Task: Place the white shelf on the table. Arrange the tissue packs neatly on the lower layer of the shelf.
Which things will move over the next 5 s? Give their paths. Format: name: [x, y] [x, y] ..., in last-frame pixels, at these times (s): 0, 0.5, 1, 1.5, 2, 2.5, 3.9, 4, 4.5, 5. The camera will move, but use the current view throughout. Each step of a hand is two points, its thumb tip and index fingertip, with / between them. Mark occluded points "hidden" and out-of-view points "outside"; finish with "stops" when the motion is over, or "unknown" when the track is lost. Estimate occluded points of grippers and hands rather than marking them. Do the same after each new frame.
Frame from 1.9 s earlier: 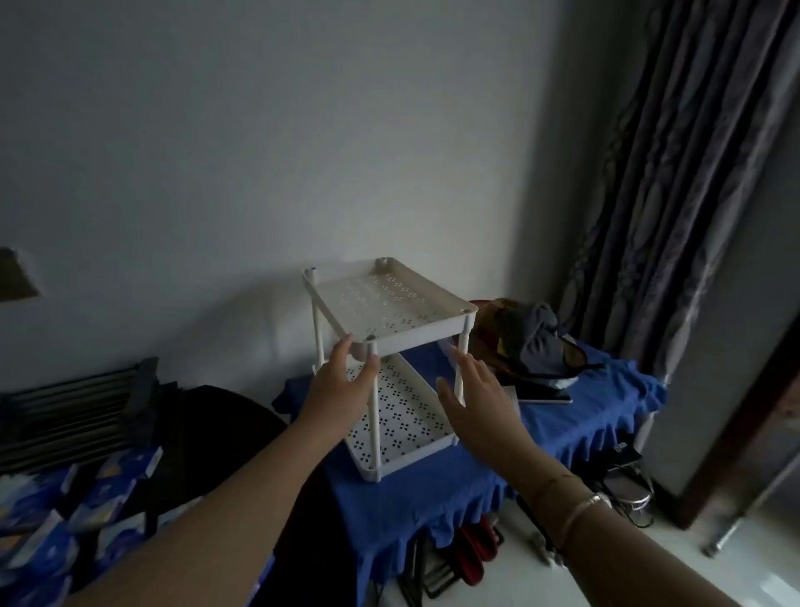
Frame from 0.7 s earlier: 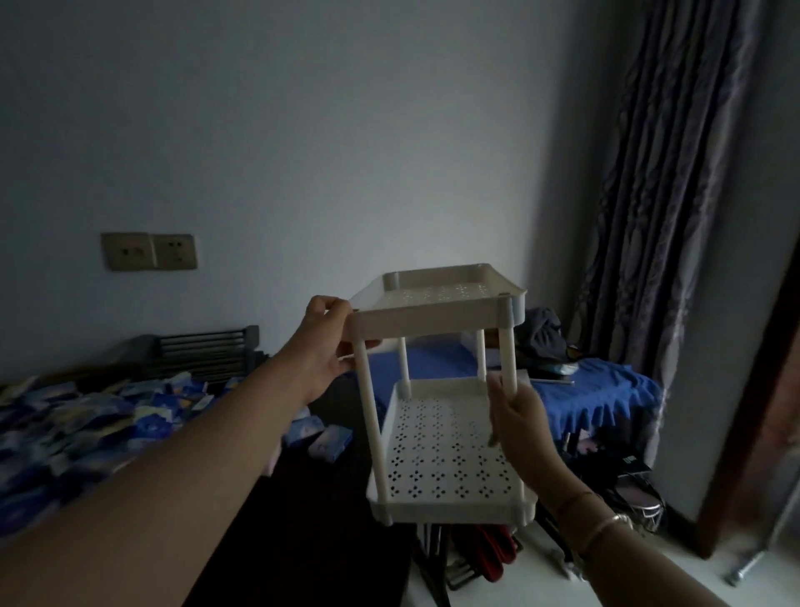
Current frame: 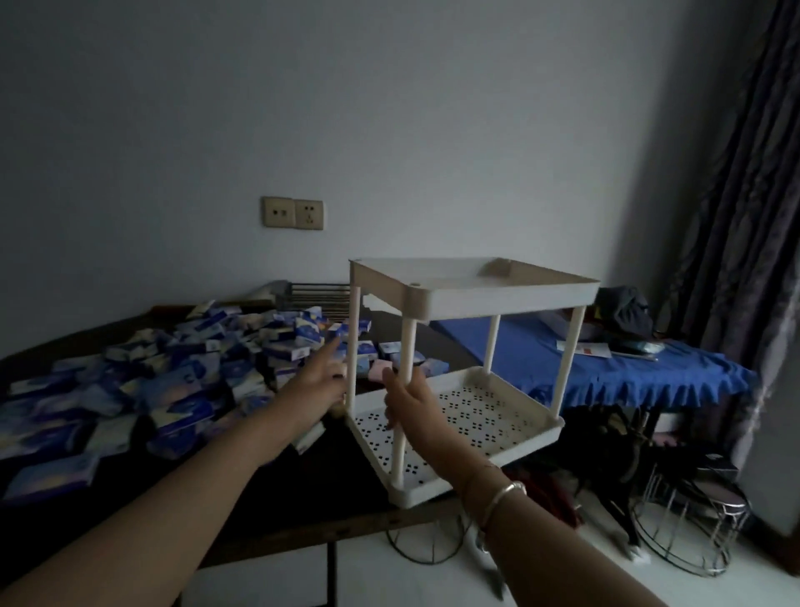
white two-tier plastic shelf: [460, 369] [455, 366] [419, 352] stops
bunch of tissue packs with green front: hidden [284, 411] [284, 411] [284, 411] [280, 405] [285, 364] [343, 381] [345, 380] [368, 385] [360, 393]
left hand: [352, 371]/[344, 331] [377, 470]/[370, 428] [323, 439]/[323, 437] [291, 433]/[284, 401] [298, 426]/[271, 398] [309, 381]/[278, 353] [349, 386]/[332, 374] [357, 373]/[346, 374] [358, 360]/[359, 395] [348, 395]/[357, 388]
right hand: [381, 368]/[383, 377] [419, 459]/[411, 429] [371, 434]/[369, 423] [373, 414]/[362, 419] [349, 387]/[336, 398] [340, 357]/[328, 354] [356, 384]/[339, 372] [360, 397]/[347, 374] [360, 397]/[369, 368] [368, 401]/[369, 387]

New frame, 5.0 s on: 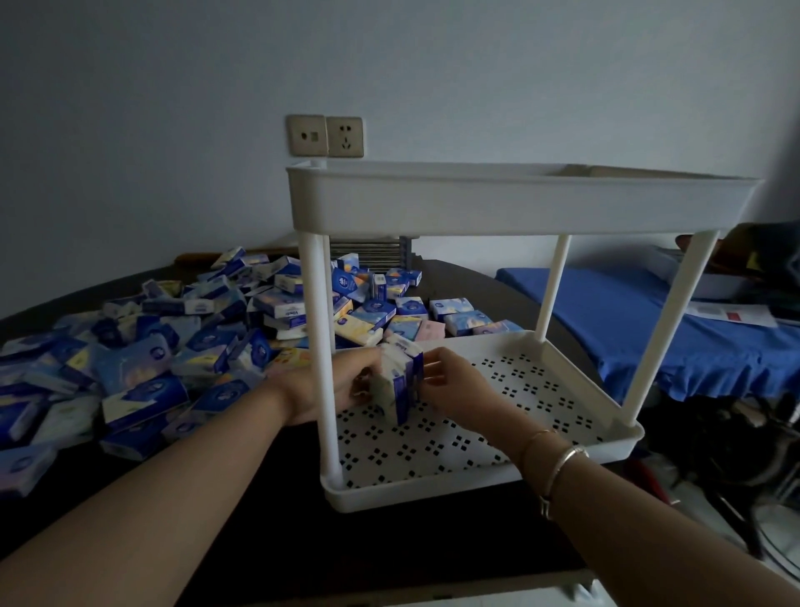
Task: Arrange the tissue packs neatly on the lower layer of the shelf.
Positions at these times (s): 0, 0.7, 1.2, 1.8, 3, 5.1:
bunch of tissue packs with green front: [398, 379] [375, 361] [363, 359] [362, 349] stops
bunch of blue tissue packs: hidden [220, 445] [220, 445] [234, 436] [134, 425] [367, 391]
left hand: [384, 376]/[397, 365] [344, 384]/[326, 353] [342, 373]/[327, 337] [247, 425]/[231, 395] [147, 446]/[92, 399] [347, 431]/[347, 377]
right hand: [411, 386]/[414, 364] [382, 376]/[384, 340] [360, 382]/[375, 339] [347, 409]/[335, 418] [172, 441]/[228, 386] [365, 427]/[387, 371]

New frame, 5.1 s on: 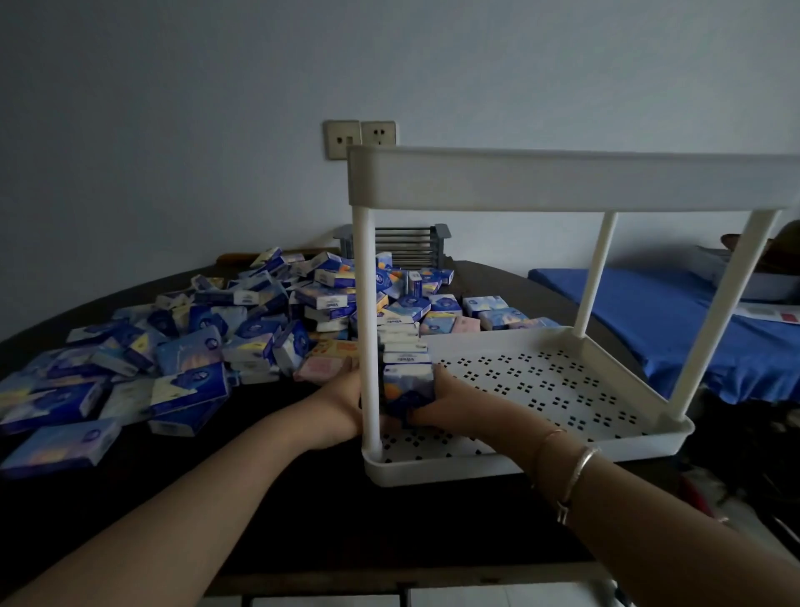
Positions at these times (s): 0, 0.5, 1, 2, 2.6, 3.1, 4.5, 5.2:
bunch of dark blue tissue packs: [190, 388] [190, 388] [190, 388] [184, 402] [109, 410] [157, 427] [462, 392] [412, 421]
left hand: [388, 418]/[386, 366] [393, 409]/[394, 367] [278, 415]/[273, 369] [194, 426]/[154, 374] [93, 377]/[85, 362] [175, 403]/[157, 389] [414, 451]/[349, 367] [414, 447]/[407, 390]
right hand: [406, 414]/[425, 362] [412, 412]/[425, 371] [406, 402]/[392, 378] [257, 375]/[233, 333] [134, 438]/[118, 409] [247, 365]/[262, 341] [461, 413]/[465, 345] [424, 419]/[442, 354]

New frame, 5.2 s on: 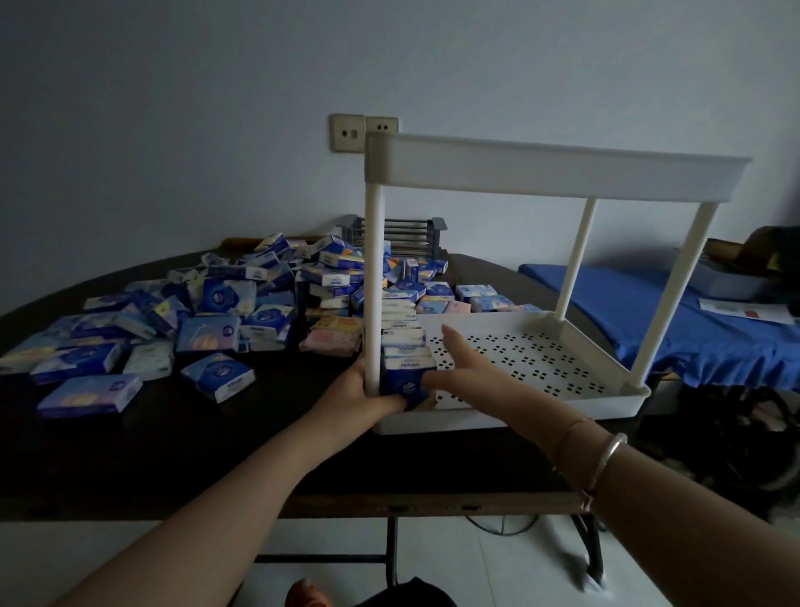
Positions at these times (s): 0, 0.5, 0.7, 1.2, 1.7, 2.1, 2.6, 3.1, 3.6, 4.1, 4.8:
bunch of mixed blue tissue packs: [219, 377] [219, 377] [219, 377] [219, 377] [192, 368] [115, 361] [116, 367] [199, 333] [351, 359] [519, 337] [494, 339]
left hand: [409, 401]/[404, 355] [403, 401]/[406, 359] [374, 389]/[349, 329] [241, 402]/[220, 344] [218, 362]/[202, 356] [143, 329]/[161, 337] [134, 327]/[152, 348] [221, 333]/[212, 326] [380, 395]/[363, 320] [514, 390]/[487, 289] [351, 370]/[376, 380]
right hand: [418, 378]/[436, 327] [397, 400]/[391, 383] [441, 374]/[443, 330] [262, 385]/[245, 365] [264, 335]/[265, 296] [245, 316]/[248, 308] [203, 378]/[199, 326] [222, 357]/[236, 311] [372, 378]/[362, 364] [505, 360]/[519, 315] [492, 353]/[506, 314]

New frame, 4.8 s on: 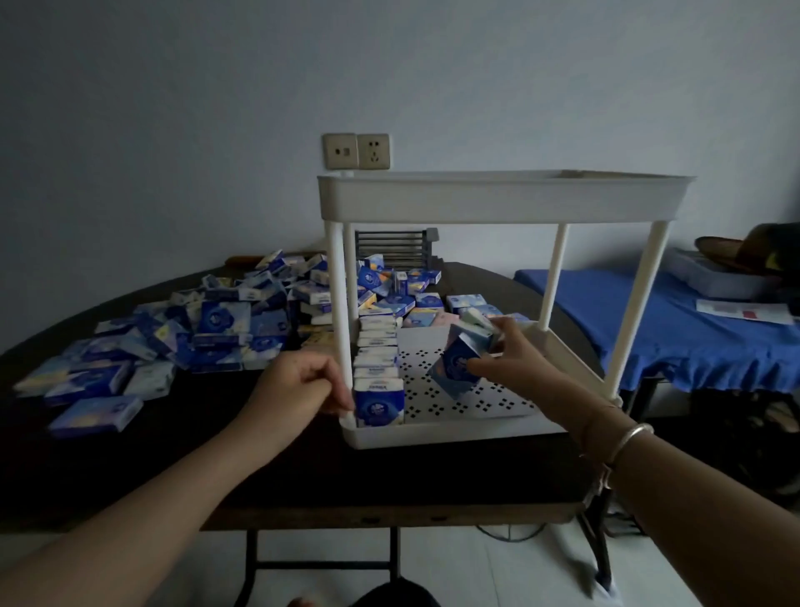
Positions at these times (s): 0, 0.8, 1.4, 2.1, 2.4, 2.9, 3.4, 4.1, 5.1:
bunch of mixed blue tissue packs: [466, 353] [416, 329] [417, 332] [411, 328] stops
bunch of light blue tissue packs: [96, 415] [96, 415] [96, 415] [96, 415] [96, 415] [96, 415] [108, 402] [130, 390] [166, 362]
white tissue pack: [150, 380] [150, 380] [150, 380] [150, 380] [150, 380] [150, 380] [180, 385] [162, 430] [162, 430]
left hand: [324, 389]/[344, 398] [411, 320]/[409, 296] [415, 329]/[423, 307] [345, 333]/[363, 323] [259, 371]/[280, 365] [178, 394]/[129, 355] [196, 390]/[176, 374] [153, 361]/[171, 356] [179, 332]/[138, 308]
right hand: [464, 366]/[480, 327] [411, 350]/[430, 307] [422, 358]/[430, 350] [440, 340]/[429, 329] [366, 351]/[348, 348] [236, 383]/[232, 365] [227, 370]/[251, 331] [207, 397]/[240, 365] [209, 359]/[219, 346]

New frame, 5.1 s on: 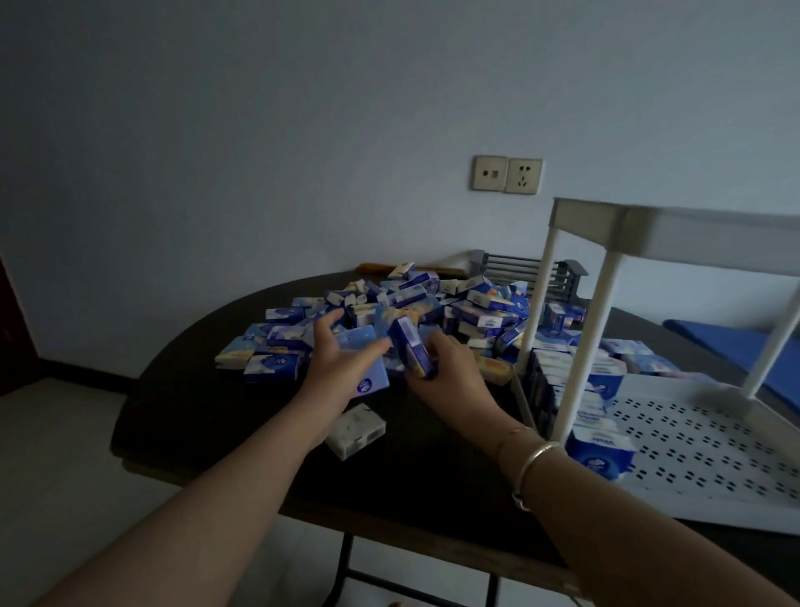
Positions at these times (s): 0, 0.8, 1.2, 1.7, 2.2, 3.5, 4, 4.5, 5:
bunch of light blue tissue packs: [364, 363] [619, 432] [736, 438] [694, 409] [629, 421] [618, 406] stops
dark blue tissue pack: hidden [351, 349] [351, 349] [351, 349] [351, 349] [351, 349] [351, 349] [350, 345] [361, 332]
left hand: [389, 338]/[348, 308] [674, 404]/[651, 386] outside/[741, 380] [684, 362]/[700, 362] [608, 409]/[581, 363] [633, 390]/[651, 379] [436, 418]/[441, 402] [370, 349]/[353, 333] [361, 331]/[336, 306]
right hand: [404, 368]/[416, 357] [776, 444]/[770, 397] [763, 412]/[767, 385] [703, 406]/[697, 368] [631, 437]/[636, 396] [687, 426]/[689, 394] [497, 423]/[487, 399] [401, 344]/[419, 315] [404, 326]/[407, 307]

